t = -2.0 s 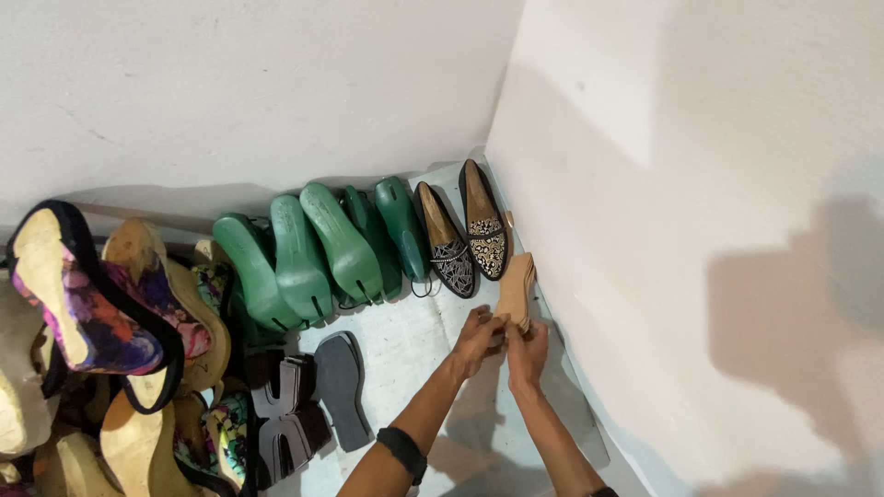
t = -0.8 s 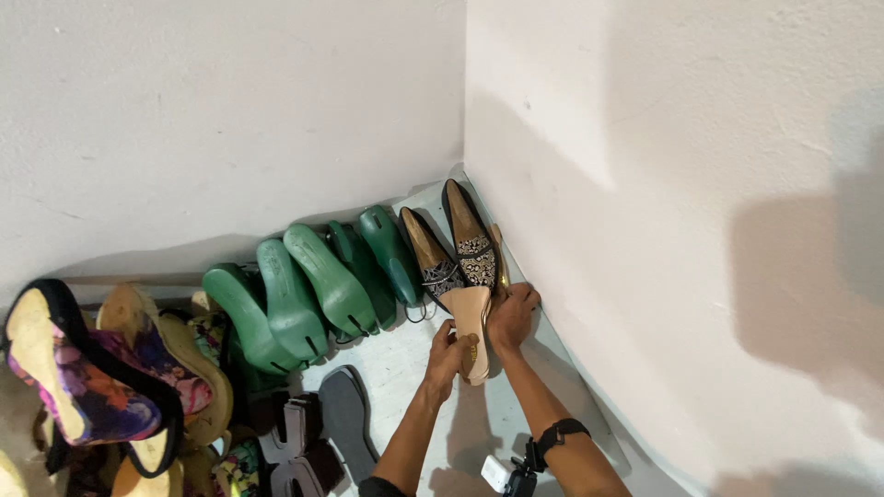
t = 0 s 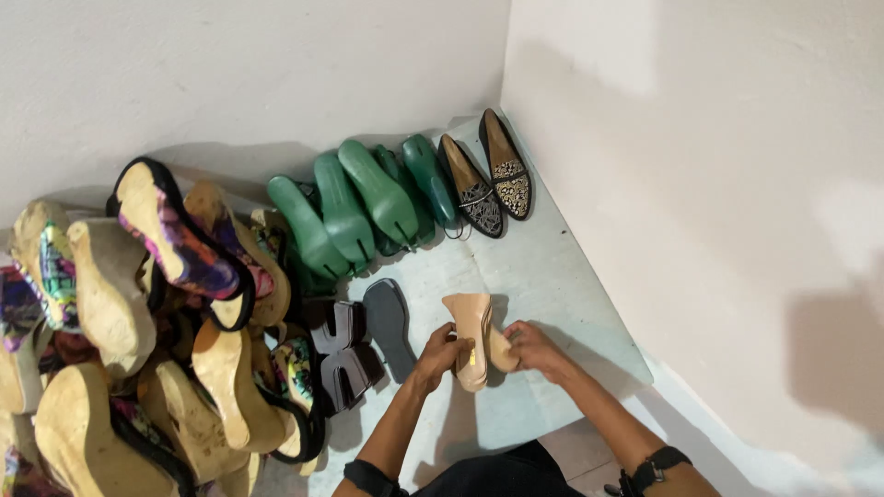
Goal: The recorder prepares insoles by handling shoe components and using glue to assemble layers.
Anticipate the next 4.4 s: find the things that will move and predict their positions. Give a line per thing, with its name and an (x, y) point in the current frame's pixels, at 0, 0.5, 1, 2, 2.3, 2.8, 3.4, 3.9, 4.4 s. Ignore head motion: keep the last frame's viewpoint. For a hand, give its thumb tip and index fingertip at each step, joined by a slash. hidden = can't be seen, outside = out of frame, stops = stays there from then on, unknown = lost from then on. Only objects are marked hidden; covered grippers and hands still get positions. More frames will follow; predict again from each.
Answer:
stack of tan insoles: (470, 335) (455, 402) (466, 402) (466, 420) (467, 421) (467, 418) (466, 421) (469, 425) (472, 428)
single tan insole: (501, 349) (480, 419) (478, 435) stops
left hand: (471, 341)/(469, 335) (448, 424)/(445, 399) (452, 411)/(435, 399) (448, 413)/(439, 383) (441, 409)/(442, 391) (447, 410)/(441, 388) (446, 407)/(439, 388) (444, 394)/(441, 395) (448, 387)/(448, 389)
right hand: (507, 354)/(504, 341) (480, 390)/(483, 386) (471, 396)/(482, 368) (455, 388)/(452, 385) (458, 390)/(448, 378) (465, 400)/(449, 381) (461, 388)/(460, 387) (459, 385)/(464, 379) (462, 392)/(459, 378)

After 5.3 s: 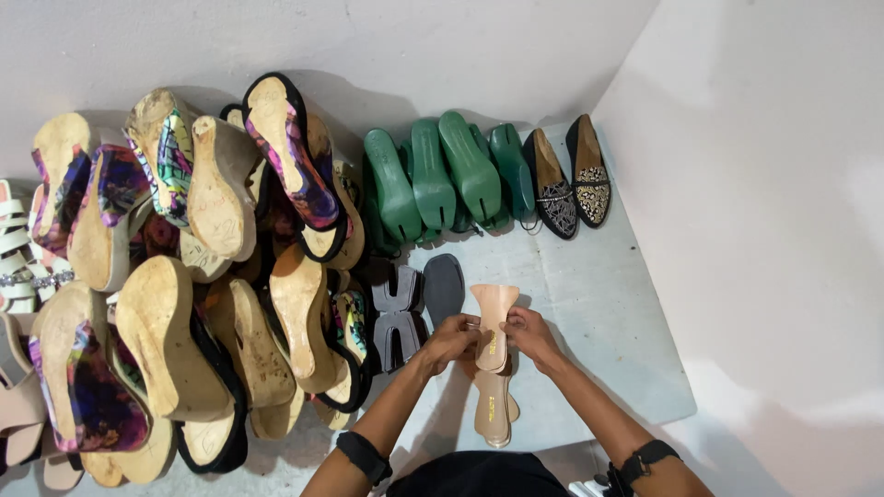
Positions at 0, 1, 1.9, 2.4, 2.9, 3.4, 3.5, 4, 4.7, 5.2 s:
stack of tan insoles: (493, 405) (484, 394) (494, 399) (484, 395) (479, 399) (484, 384) (483, 382) (485, 332) (472, 288) (500, 320)
tan insole with gold logo: (493, 324) (478, 282) stops
left hand: (481, 335)/(481, 325) (476, 377)/(472, 384) (489, 375)/(489, 371) (479, 361)/(486, 359) (470, 356)/(473, 360) (475, 349)/(480, 353) (473, 347)/(482, 346) (482, 331)/(474, 315) (471, 299)/(475, 289) (471, 326)/(473, 321)
right hand: (500, 325)/(499, 319) (488, 365)/(493, 345) (506, 362)/(513, 344) (515, 361)/(516, 353) (504, 371)/(504, 366) (501, 356)/(510, 336) (500, 351)/(506, 341) (488, 343)/(491, 324) (484, 304)/(493, 282) (490, 336)/(493, 310)

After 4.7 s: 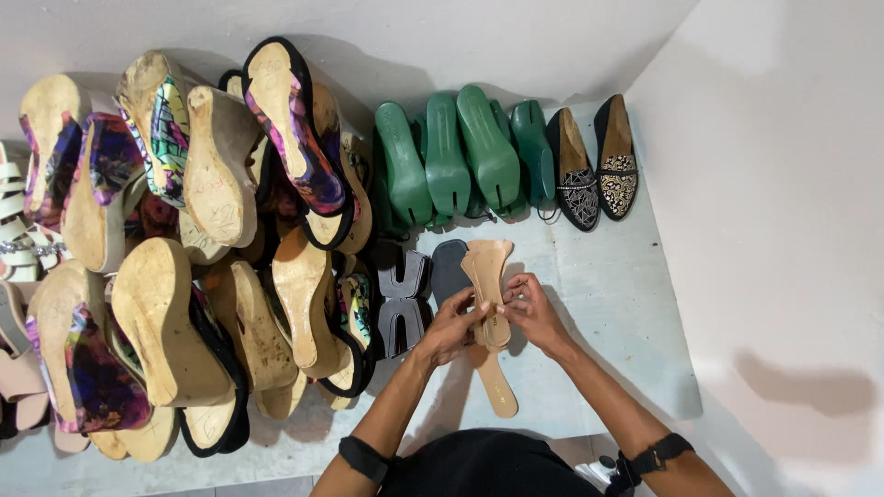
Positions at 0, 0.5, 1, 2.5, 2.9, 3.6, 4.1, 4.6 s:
stack of tan insoles: (488, 293) (518, 333) (525, 357) (487, 273) stops
single tan insole: (495, 380) (495, 380) (495, 380) (492, 378) (492, 378) (502, 373) (498, 336) (485, 266)
left hand: (487, 305)/(490, 292) (485, 333)/(487, 326) (512, 353)/(515, 349) (487, 324)/(473, 306) (483, 342)/(484, 341) (489, 386)/(475, 361) (484, 341)/(484, 340) (475, 298)/(460, 277)
right hand: (499, 308)/(509, 284) (506, 347)/(509, 317) (510, 379)/(531, 330) (492, 297)/(503, 269) (498, 322)/(503, 303) (515, 352)/(515, 349) (502, 356)/(503, 340) (495, 293)/(507, 271)

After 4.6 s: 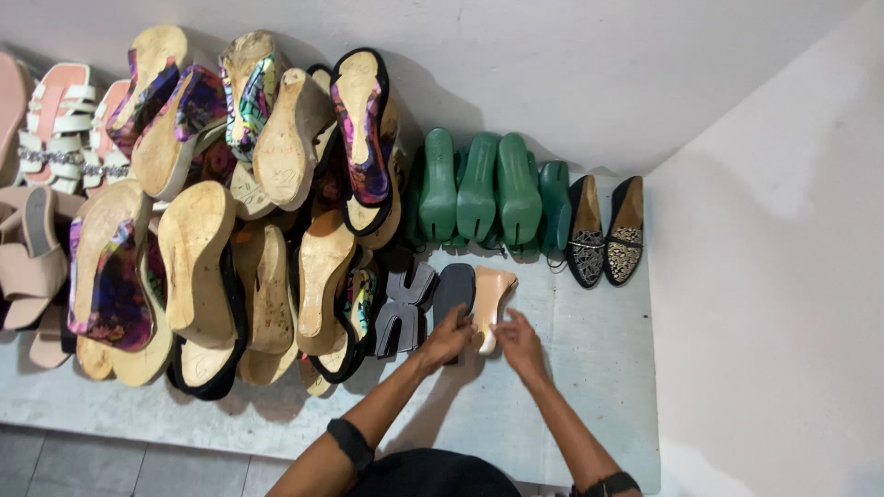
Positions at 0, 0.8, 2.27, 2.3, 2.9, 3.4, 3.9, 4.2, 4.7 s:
left hand: (474, 327)/(464, 306) (352, 422)/(358, 412) outside outside outside outside outside outside outside
right hand: (493, 328)/(508, 311) (383, 405)/(378, 379) outside outside outside outside outside outside outside

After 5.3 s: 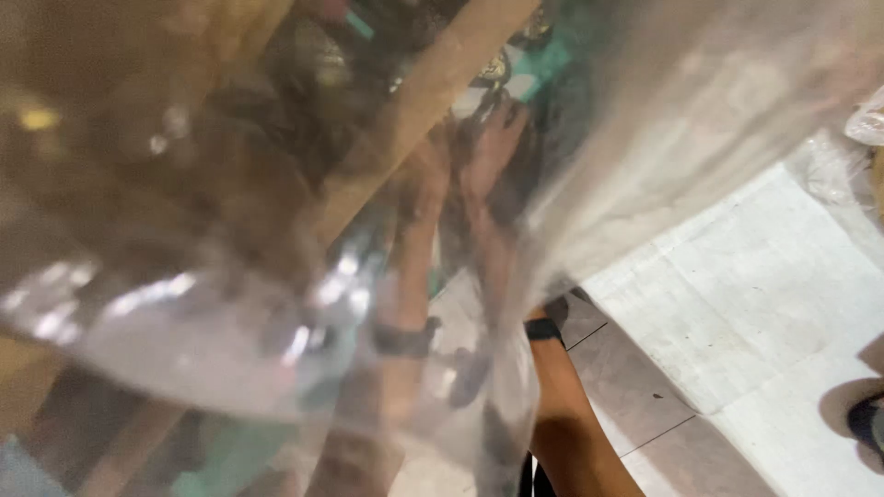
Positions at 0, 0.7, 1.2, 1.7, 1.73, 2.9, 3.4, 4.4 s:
bunch of white paper scraps: hidden hidden hidden hidden hidden (455, 181) (457, 196) (438, 221)
left hand: (440, 116)/(442, 109) (426, 137)/(416, 117) (429, 156)/(419, 133) (422, 180)/(411, 165) (421, 180)/(410, 166) (426, 243)/(415, 187) (417, 219)/(392, 185) (424, 247)/(410, 176)
right hand: (448, 140)/(475, 123) (466, 100)/(513, 59) (450, 127)/(519, 91) (458, 160)/(467, 128) (457, 161)/(464, 129) (446, 179)/(441, 157) (457, 223)/(466, 193) (449, 230)/(446, 207)

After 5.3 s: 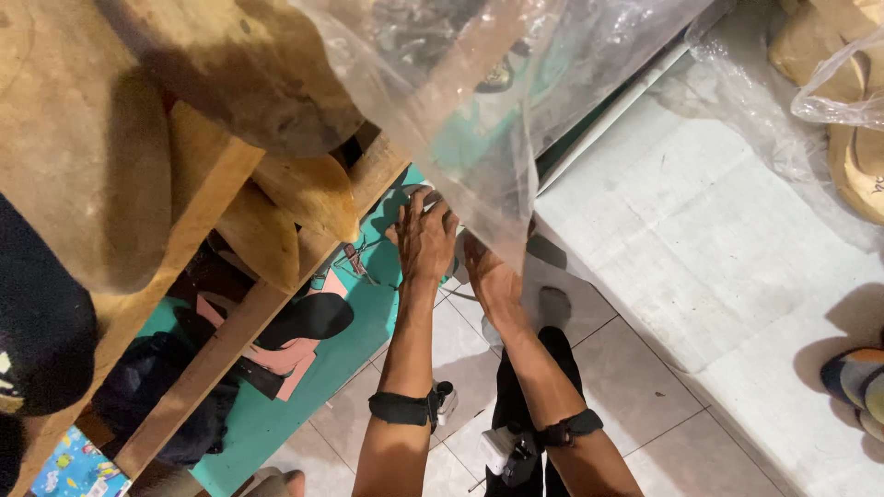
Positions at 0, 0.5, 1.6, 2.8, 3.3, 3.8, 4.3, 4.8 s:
bunch of white paper scraps: (453, 214) (445, 185) (441, 200) (466, 189) (466, 192) (555, 246) (653, 443) outside
left hand: (457, 222)/(445, 210) (450, 205)/(441, 201) (430, 215)/(413, 198) (471, 250)/(451, 227) (425, 216)/(424, 212) (449, 253)/(445, 251) (611, 423)/(618, 392) outside
right hand: (467, 240)/(485, 222) (451, 207)/(479, 170) (465, 185)/(462, 175) (473, 199)/(473, 162) (481, 191)/(493, 159) (563, 225)/(574, 200) (688, 451)/(695, 416) outside

